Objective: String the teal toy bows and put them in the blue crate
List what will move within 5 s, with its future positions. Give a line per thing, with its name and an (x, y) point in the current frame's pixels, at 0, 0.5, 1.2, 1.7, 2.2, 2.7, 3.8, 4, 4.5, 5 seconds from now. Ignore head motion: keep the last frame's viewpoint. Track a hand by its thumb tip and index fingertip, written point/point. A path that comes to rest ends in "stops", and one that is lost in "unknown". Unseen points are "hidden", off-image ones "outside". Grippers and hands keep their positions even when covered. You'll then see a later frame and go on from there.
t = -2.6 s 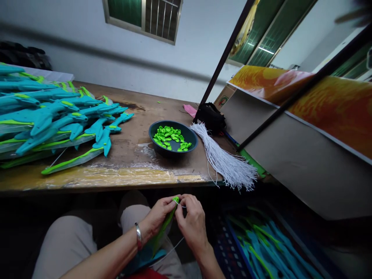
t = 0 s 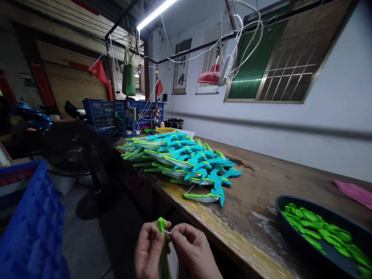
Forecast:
teal and green toy bow: (164, 260) (144, 270) (145, 268) (165, 269) (168, 258) (165, 263) (166, 276) (165, 278) (164, 278) outside
white string: (169, 232) (157, 261) (152, 261) (160, 240) (181, 229) (174, 237) (180, 266) (178, 266) (176, 270) (175, 257)
left hand: (159, 229)/(158, 235) (137, 255)/(146, 258) (136, 258)/(146, 258) (153, 234)/(160, 232) (168, 231)/(174, 234) (171, 238)/(172, 247) (173, 245)/(172, 261) (174, 243)/(174, 259) (173, 242)/(172, 259) (172, 247)/(172, 261)
right hand: (171, 229)/(173, 240) (165, 250)/(162, 269) (161, 257)/(159, 271) (166, 238)/(163, 245) (189, 200)/(187, 211) (176, 243)/(178, 250) (180, 245)/(180, 258) (180, 243)/(182, 251) (180, 248)/(174, 256) (182, 253)/(176, 247)

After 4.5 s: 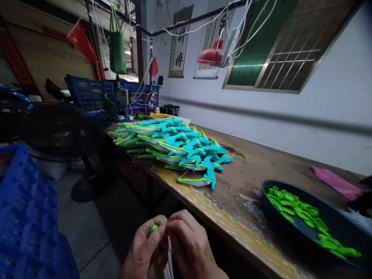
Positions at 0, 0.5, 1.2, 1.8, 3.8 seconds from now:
teal and green toy bow: (156, 256) (154, 257) (156, 258) (157, 257) (142, 127)
white string: (167, 248) (168, 236) (168, 237) (169, 237) hidden
left hand: (165, 224)/(164, 237) (165, 228)/(164, 239) (164, 224)/(164, 239) (165, 223)/(165, 237) (126, 122)/(124, 122)
right hand: (173, 229)/(166, 237) (174, 233)/(169, 228) (175, 232)/(172, 237) (175, 234)/(172, 229) unknown

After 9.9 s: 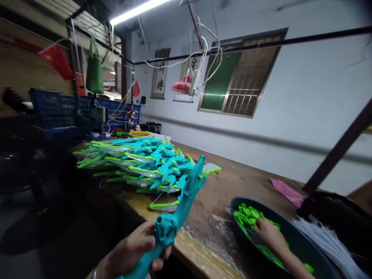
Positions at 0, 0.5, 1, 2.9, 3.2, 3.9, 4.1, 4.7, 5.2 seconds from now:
teal and green toy bow: (164, 232) (174, 250) (170, 257) hidden outside outside outside outside outside
small green plastic piece: (255, 226) (189, 253) (181, 259) hidden hidden hidden hidden hidden hidden
left hand: (157, 237)/(171, 233) (180, 259)/(183, 248) (179, 271)/(182, 252) unknown
right hand: (254, 224)/(258, 230) (196, 261)/(193, 256) (188, 266)/(186, 261) outside outside outside outside outside outside

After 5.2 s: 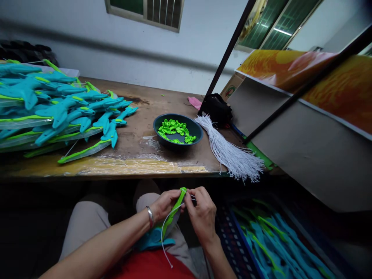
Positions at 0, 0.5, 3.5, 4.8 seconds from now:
teal and green toy bow: (145, 240) (146, 243) (57, 269) hidden
white string: (166, 221) (165, 223) (68, 229) hidden
left hand: (182, 190)/(185, 194) (184, 191)/(187, 197) outside unknown
right hand: (189, 193)/(187, 197) (189, 193)/(188, 198) (78, 216)/(68, 209) unknown

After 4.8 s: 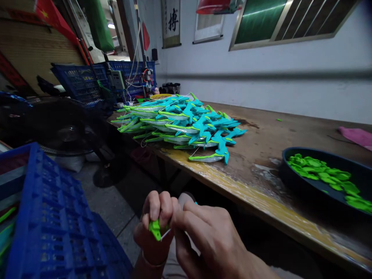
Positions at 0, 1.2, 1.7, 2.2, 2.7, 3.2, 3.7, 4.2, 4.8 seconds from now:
teal and green toy bow: (155, 232) (179, 218) (191, 213) (206, 219) (209, 225) (215, 234) (218, 240) stops
white string: (166, 232) hidden (197, 180) (203, 191) (204, 198) (212, 206) (206, 200) (208, 200) (212, 200)
left hand: (146, 218)/(152, 223) (173, 187)/(178, 191) (187, 192)/(190, 195) (200, 192)/(200, 197) (200, 192)/(200, 202) (205, 196)/(205, 205) stops
right hand: (180, 227)/(167, 235) (182, 201)/(176, 199) (206, 164)/(207, 172) (201, 192)/(210, 193) (206, 198)/(209, 205) (215, 197)/(216, 202) (217, 202)/(209, 203) (217, 201)/(216, 210) (218, 203)/(213, 199)

